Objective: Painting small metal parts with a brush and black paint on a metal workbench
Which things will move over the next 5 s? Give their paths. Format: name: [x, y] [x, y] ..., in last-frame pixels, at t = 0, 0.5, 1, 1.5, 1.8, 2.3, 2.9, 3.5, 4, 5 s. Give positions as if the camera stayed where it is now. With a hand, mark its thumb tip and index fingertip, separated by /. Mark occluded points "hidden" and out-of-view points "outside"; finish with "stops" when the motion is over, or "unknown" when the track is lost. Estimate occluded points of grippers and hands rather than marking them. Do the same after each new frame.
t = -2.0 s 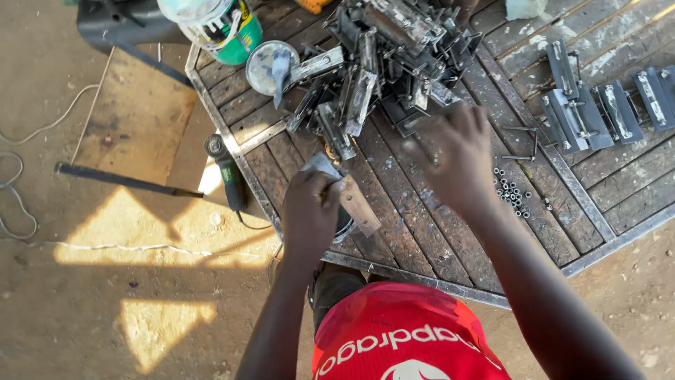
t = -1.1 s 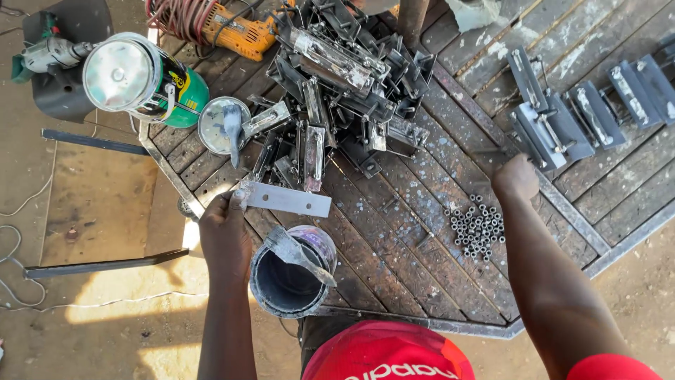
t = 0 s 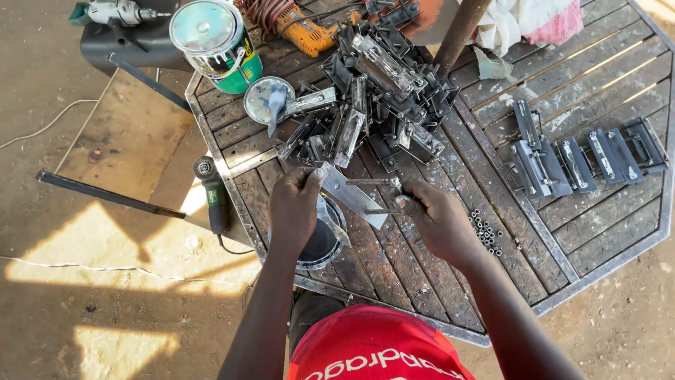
gray painted metal bracket with two holes: [352, 196] [344, 203] [338, 202] [339, 206] [336, 215] [327, 205] [346, 189] [342, 187] [278, 227] [252, 246]
metal U-bolt: [386, 196] [359, 212] [349, 214] [341, 222] [336, 229] [323, 216] [343, 192] [330, 185] [271, 225] hidden
paint-covered paintbrush: [333, 222] [333, 222] [333, 222] [333, 222] [333, 222] [333, 222] [333, 222] [333, 222] [333, 222] [319, 210]
left hand: [313, 170]/[317, 171] [304, 181]/[310, 181] [294, 182]/[300, 180] [298, 194]/[297, 189] [306, 198]/[305, 194] [285, 205]/[295, 203] [303, 173]/[310, 182] [357, 200]/[312, 194] [277, 233]/[265, 243] [222, 248]/[253, 267]
right hand: [401, 199]/[398, 194] [380, 212]/[375, 199] [371, 214]/[367, 197] [366, 217]/[364, 210] [354, 225]/[369, 203] [367, 248]/[363, 250] [358, 211]/[350, 210] [345, 214]/[342, 224] [379, 227]/[380, 222] [329, 240]/[346, 216]

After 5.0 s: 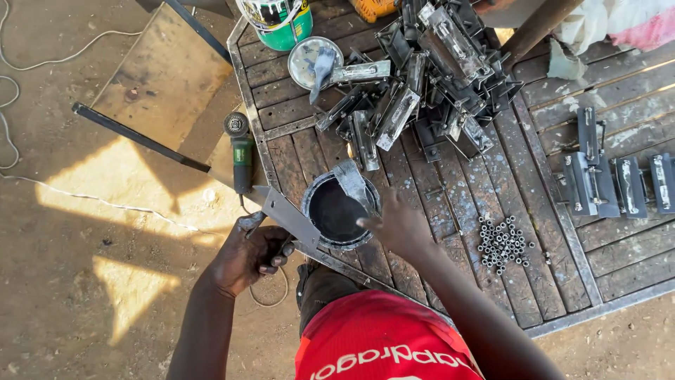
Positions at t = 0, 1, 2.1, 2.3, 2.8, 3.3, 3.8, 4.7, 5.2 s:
gray painted metal bracket with two holes: [289, 217] [267, 276] [293, 292] [298, 270] [294, 244] [295, 221] [291, 221] [327, 242] [335, 240]
metal U-bolt: hidden [274, 266] [297, 282] [307, 262] [302, 236] [302, 213] [303, 209] hidden hidden
paint-covered paintbrush: [356, 190] [347, 196] [371, 196] [379, 197] [383, 192] [383, 192] [375, 193] [383, 171] [376, 185]
left hand: [259, 215]/[286, 238] [258, 288]/[273, 246] [277, 303]/[299, 263] [270, 276]/[300, 251] [263, 254]/[284, 230] [262, 227]/[292, 215] [268, 223]/[296, 210] [305, 256]/[334, 216] [316, 244]/[345, 235]
right hand: [364, 224]/[384, 202] [351, 196]/[352, 189] [390, 180]/[387, 192] [401, 181]/[400, 185] [407, 176]/[404, 181] [406, 183]/[400, 184] [397, 182]/[392, 181] [391, 156]/[391, 171] [372, 162]/[375, 182]

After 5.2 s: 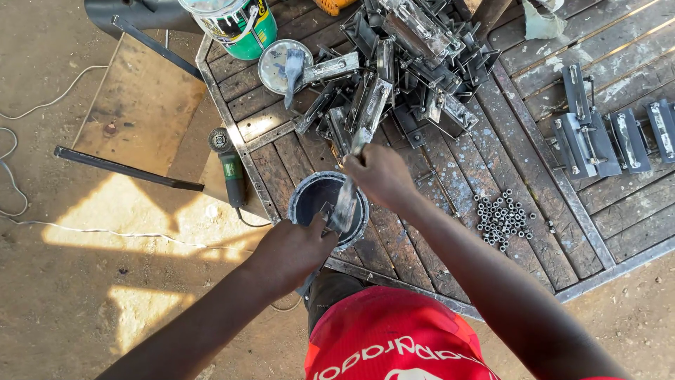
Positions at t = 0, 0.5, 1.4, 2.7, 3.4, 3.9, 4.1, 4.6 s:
gray painted metal bracket with two holes: [322, 245] [330, 230] [346, 241] [337, 237] [338, 237] [311, 232] [284, 236] [277, 249]
paint-covered paintbrush: [351, 185] [369, 170] [354, 163] [396, 159] [379, 183] [416, 170] [414, 174] [355, 192]
left hand: [302, 251]/[330, 238] [306, 245]/[335, 237] [325, 262]/[350, 252] [305, 260]/[347, 240] [314, 251]/[350, 235] [302, 245]/[286, 214] [276, 247]/[280, 230] [254, 264]/[279, 243]
right hand: [347, 161]/[355, 179] [375, 147]/[379, 165] [357, 141]/[362, 155] [400, 130]/[398, 145] [386, 164]/[392, 175] [434, 157]/[433, 163] [437, 162]/[437, 168] [381, 180]/[373, 189]

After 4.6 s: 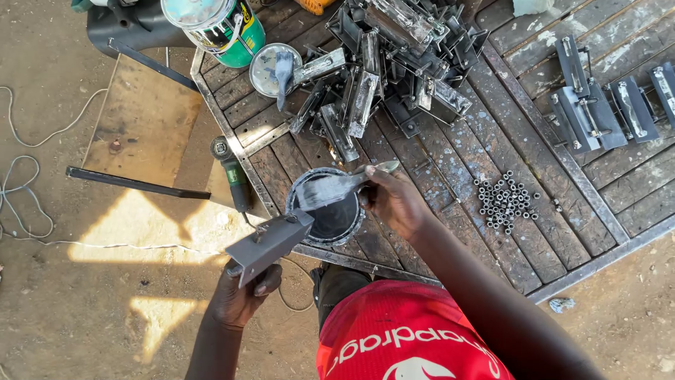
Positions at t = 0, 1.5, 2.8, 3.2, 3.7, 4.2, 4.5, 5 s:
gray painted metal bracket with two holes: [269, 245] [280, 250] [285, 259] [309, 240] [305, 234] [316, 204] [327, 200] [339, 202]
metal U-bolt: [274, 227] [283, 232] hidden [310, 223] [312, 215] [321, 187] [333, 181] [328, 182]
metal U-bolt: [435, 182] [435, 182] [435, 182] [435, 182] [430, 164] [402, 156] [378, 195] [355, 213]
paint-covered paintbrush: [344, 185] [389, 187] [493, 159] [457, 179] [443, 173] [439, 193] [420, 205] [406, 208]
left hand: [246, 260]/[272, 240] [266, 257]/[300, 223] [266, 256]/[280, 275] [287, 234]/[321, 252] [273, 216]/[327, 237] [287, 193]/[327, 214] [297, 188]/[327, 209] [308, 194]/[338, 212]
right hand: [368, 170]/[362, 181] [415, 170]/[411, 163] [483, 162]/[478, 158] [451, 184]/[461, 185] [443, 183]/[441, 169] [416, 185]/[409, 188] [387, 202]/[385, 202] [375, 206]/[371, 205]

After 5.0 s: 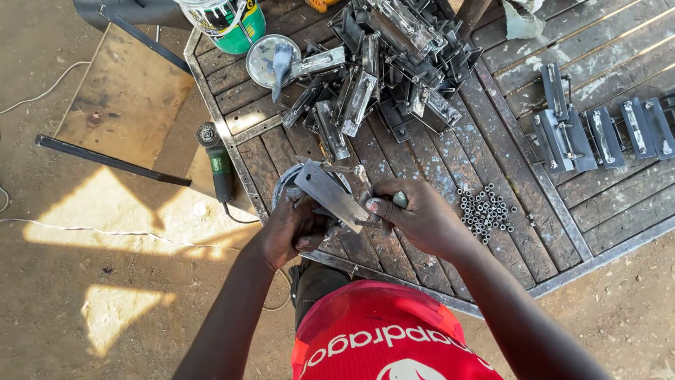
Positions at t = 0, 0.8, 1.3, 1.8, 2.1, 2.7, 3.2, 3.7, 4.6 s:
gray painted metal bracket with two holes: [331, 196] [330, 186] [338, 193] [380, 187] [422, 198] [500, 152] [523, 130] [521, 138] [521, 138]
metal U-bolt: [364, 194] [346, 187] [346, 193] [385, 188] [426, 192] [497, 147] [517, 128] [515, 139] [515, 139]
paint-covered paintbrush: [399, 206] [374, 208] [438, 218] [453, 204] [460, 197] [553, 193] [566, 177] [541, 186] [399, 170]
left hand: [300, 185]/[329, 207] [308, 184]/[341, 198] [326, 190]/[346, 207] [364, 177]/[389, 199] [408, 167]/[425, 206] [405, 180]/[405, 193] [416, 176]/[394, 178] [429, 189]/[422, 210] [302, 216]/[312, 219]
right hand: [369, 201]/[364, 201] [351, 210]/[355, 197] [346, 213]/[362, 195] [395, 207]/[419, 167] [436, 207]/[447, 178] [493, 161]/[513, 154] [525, 137]/[544, 138] [601, 179]/[572, 184] [408, 176]/[405, 172]

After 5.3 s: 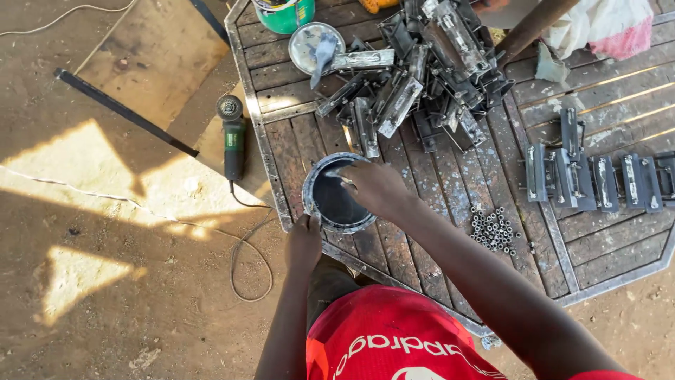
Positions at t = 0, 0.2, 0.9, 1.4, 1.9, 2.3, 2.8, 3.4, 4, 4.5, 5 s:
paint-covered paintbrush: [343, 177] [341, 192] [343, 191] [335, 187] [339, 199] hidden hidden hidden hidden [358, 213] [369, 216]
unpainted metal bracket with white smears: [400, 106] [400, 106] [400, 106] [400, 106] [400, 106] [409, 91] [412, 91] [421, 186] [429, 172] [423, 138] [378, 145]
left hand: [314, 217]/[316, 229] [315, 216]/[319, 230] [313, 216]/[317, 227] [312, 215]/[314, 227] [329, 124]/[325, 144] [414, 107]/[391, 85] [408, 105]/[397, 83] [421, 189]/[414, 186] [456, 152]/[442, 153] [441, 108]/[434, 106] [380, 117]/[382, 114]
right hand: [345, 186]/[344, 176] [342, 189]/[343, 188] [343, 187]/[347, 187] [338, 183]/[337, 181] [341, 197]/[347, 192] [353, 207]/[355, 211] [351, 213]/[353, 213] [347, 224]/[356, 230] [343, 224]/[341, 218] [362, 224]/[357, 214] [390, 233]/[393, 219]

